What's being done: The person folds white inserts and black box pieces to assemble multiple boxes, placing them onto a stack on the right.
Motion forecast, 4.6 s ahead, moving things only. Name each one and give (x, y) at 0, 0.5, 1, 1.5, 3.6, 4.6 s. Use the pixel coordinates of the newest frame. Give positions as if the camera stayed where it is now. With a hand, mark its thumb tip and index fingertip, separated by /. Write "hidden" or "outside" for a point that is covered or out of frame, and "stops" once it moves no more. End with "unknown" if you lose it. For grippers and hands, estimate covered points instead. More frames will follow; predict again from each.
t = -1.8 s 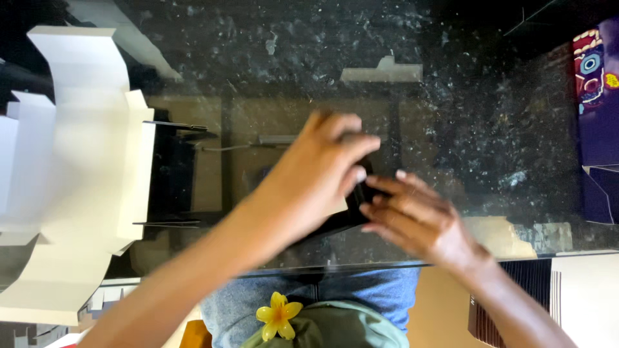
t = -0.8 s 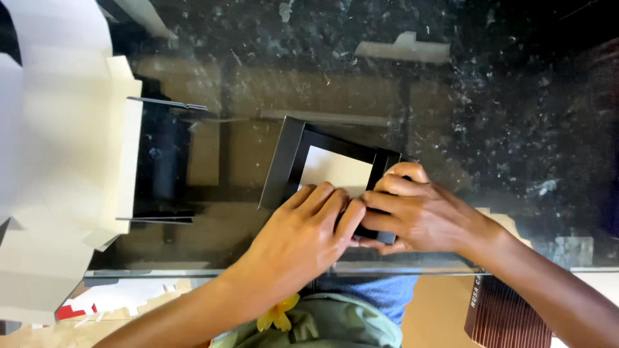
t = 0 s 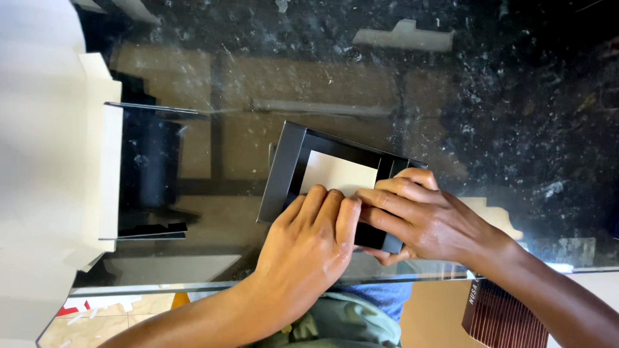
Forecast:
left hand: (337, 210)/(347, 214) (373, 223)/(357, 223) (358, 223)/(354, 236) (366, 233)/(374, 215) (306, 211)/(311, 185) (162, 271)/(116, 241)
right hand: (363, 247)/(363, 211) (370, 258)/(378, 217) (371, 256)/(375, 218) (375, 250)/(369, 206) unknown

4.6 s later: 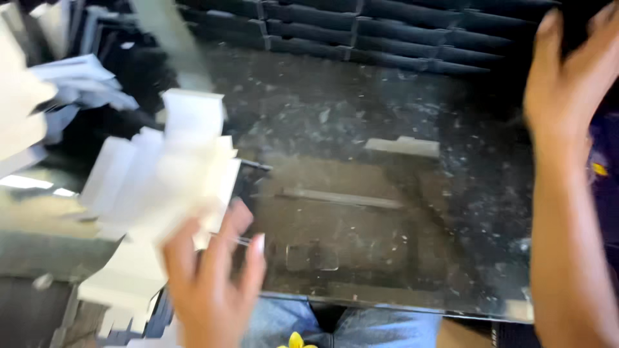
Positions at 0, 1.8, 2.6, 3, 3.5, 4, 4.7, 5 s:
black cardboard box with white inside: hidden (414, 216) (389, 214) (367, 246) (364, 245) (364, 246) (368, 243) (371, 240)
stack of unfolded white box blanks: (164, 193) (56, 225) (148, 193) stops
left hand: (255, 235)/(242, 213) (76, 288)/(88, 215) (336, 197)/(341, 199) (334, 240)/(337, 222) (339, 244)/(347, 210) (337, 245)/(348, 193) (351, 200)/(354, 210) (350, 204)/(354, 216)
right hand: (558, 14)/outside (493, 233)/(473, 226) (464, 226)/(452, 206) (395, 255)/(396, 235) (386, 244)/(380, 205) (382, 245)/(371, 200) (392, 245)/(382, 218) (392, 237)/(405, 187)

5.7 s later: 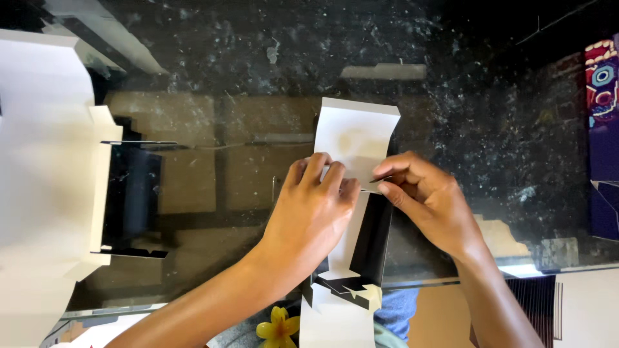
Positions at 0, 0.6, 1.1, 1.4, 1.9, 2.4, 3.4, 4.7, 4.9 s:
black cardboard box with white inside: (348, 234) (344, 234) (349, 236) (349, 240) (353, 254) (366, 265) (365, 263) (364, 269) (366, 269)
left hand: (329, 191)/(340, 192) (340, 191)/(321, 159) (320, 193)/(339, 178) (326, 194)/(313, 130) (320, 199)/(329, 187) (313, 211)/(337, 204) (323, 209)/(366, 198) (318, 228)/(329, 200) (324, 229)/(335, 205)
right hand: (381, 187)/(375, 175) (376, 196)/(362, 187) (371, 196)/(358, 188) (373, 197)/(357, 192) (381, 194)/(389, 202) (394, 214)/(389, 196) (384, 226)/(396, 185) (382, 210)/(366, 190) (385, 208)/(369, 192)

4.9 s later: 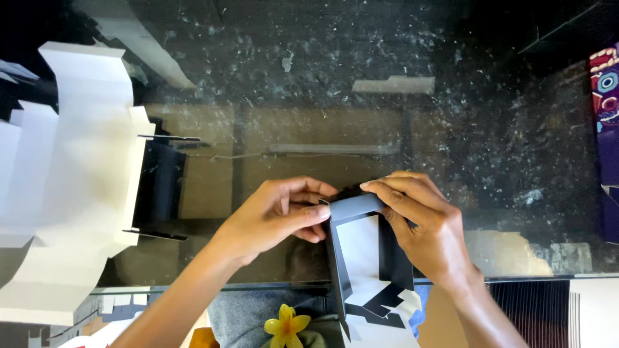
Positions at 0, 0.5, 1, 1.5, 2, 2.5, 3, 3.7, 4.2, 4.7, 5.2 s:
black cardboard box with white inside: (366, 256) (360, 249) (352, 246) (331, 227) (326, 210) (330, 209) (329, 210) (329, 206) (329, 206) (335, 194) (337, 214)
left hand: (327, 216)/(338, 197) (321, 199)/(335, 182) (329, 194)/(337, 188) (368, 190)/(386, 180) (343, 269)/(323, 243) (370, 271)/(343, 233) (368, 271)/(337, 237) (364, 247)/(354, 241) (354, 262)/(360, 232) (348, 240)/(356, 230) (315, 174)/(317, 152)
right hand: (385, 201)/(369, 184) (380, 199)/(366, 175) (376, 205)/(366, 173) (383, 264)/(374, 233) (362, 263)/(370, 238) (364, 262)/(357, 228) (362, 252)/(367, 234) (369, 265)/(366, 230) (368, 258)/(367, 223) (363, 266)/(367, 214) (366, 182)/(374, 160)

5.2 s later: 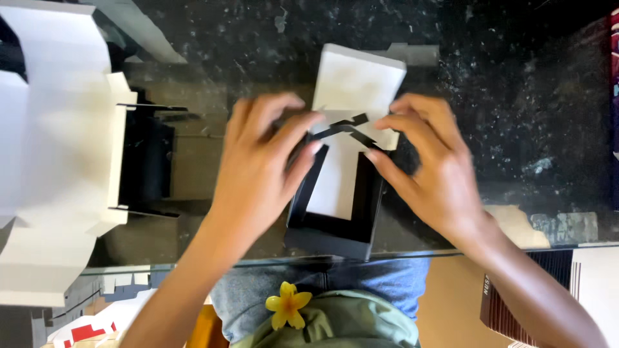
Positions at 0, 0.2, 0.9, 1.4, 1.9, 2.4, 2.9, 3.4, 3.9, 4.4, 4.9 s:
black cardboard box with white inside: (340, 184) (346, 186) (348, 185) (350, 182) (349, 185) (349, 184) (352, 186) (353, 187) (355, 188) (358, 203) (356, 210)
left hand: (316, 141)/(318, 116) (334, 138)/(320, 138) (338, 137)/(362, 103) (325, 124)/(331, 138) (330, 138)/(334, 145) (337, 146)/(328, 112) (310, 147)/(329, 127) (316, 143)/(322, 131) (319, 144)/(336, 94) (308, 158)/(329, 164) (330, 175)/(337, 160)
right hand: (371, 149)/(380, 125) (376, 136)/(386, 139) (368, 150)/(373, 148) (404, 135)/(394, 114) (382, 140)/(380, 122) (373, 142)/(368, 137) (373, 144)/(367, 137) (372, 144)/(364, 140) (374, 142)/(377, 134) (400, 153)/(397, 145) (378, 197)/(395, 152)

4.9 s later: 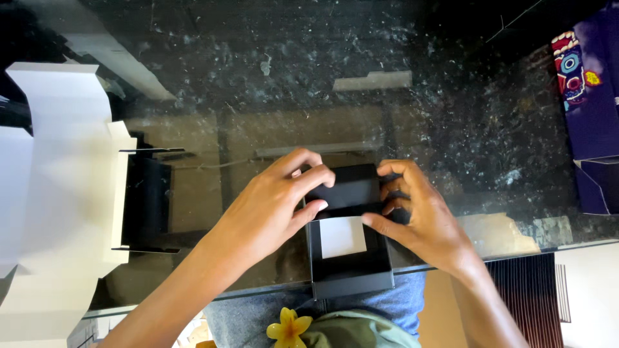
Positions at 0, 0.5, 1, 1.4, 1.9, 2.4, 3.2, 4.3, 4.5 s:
black cardboard box with white inside: (346, 232) (346, 230) (346, 229) (351, 228) (348, 228) (354, 239) (351, 238) (333, 206) (328, 199)
left hand: (320, 202)/(324, 188) (319, 204)/(346, 166) (312, 186)/(327, 170) (325, 201)/(337, 165) (300, 190)/(317, 176) (316, 193)/(328, 176) (317, 198)/(314, 189) (360, 150)/(373, 152) (354, 240)/(340, 226)
right hand: (366, 218)/(378, 176) (373, 211)/(373, 154) (373, 193)/(374, 177) (357, 185)/(351, 163) (357, 187)/(349, 164) (365, 192)/(362, 167) (373, 198)/(361, 155) (372, 266)/(359, 218) (362, 268)/(355, 236)

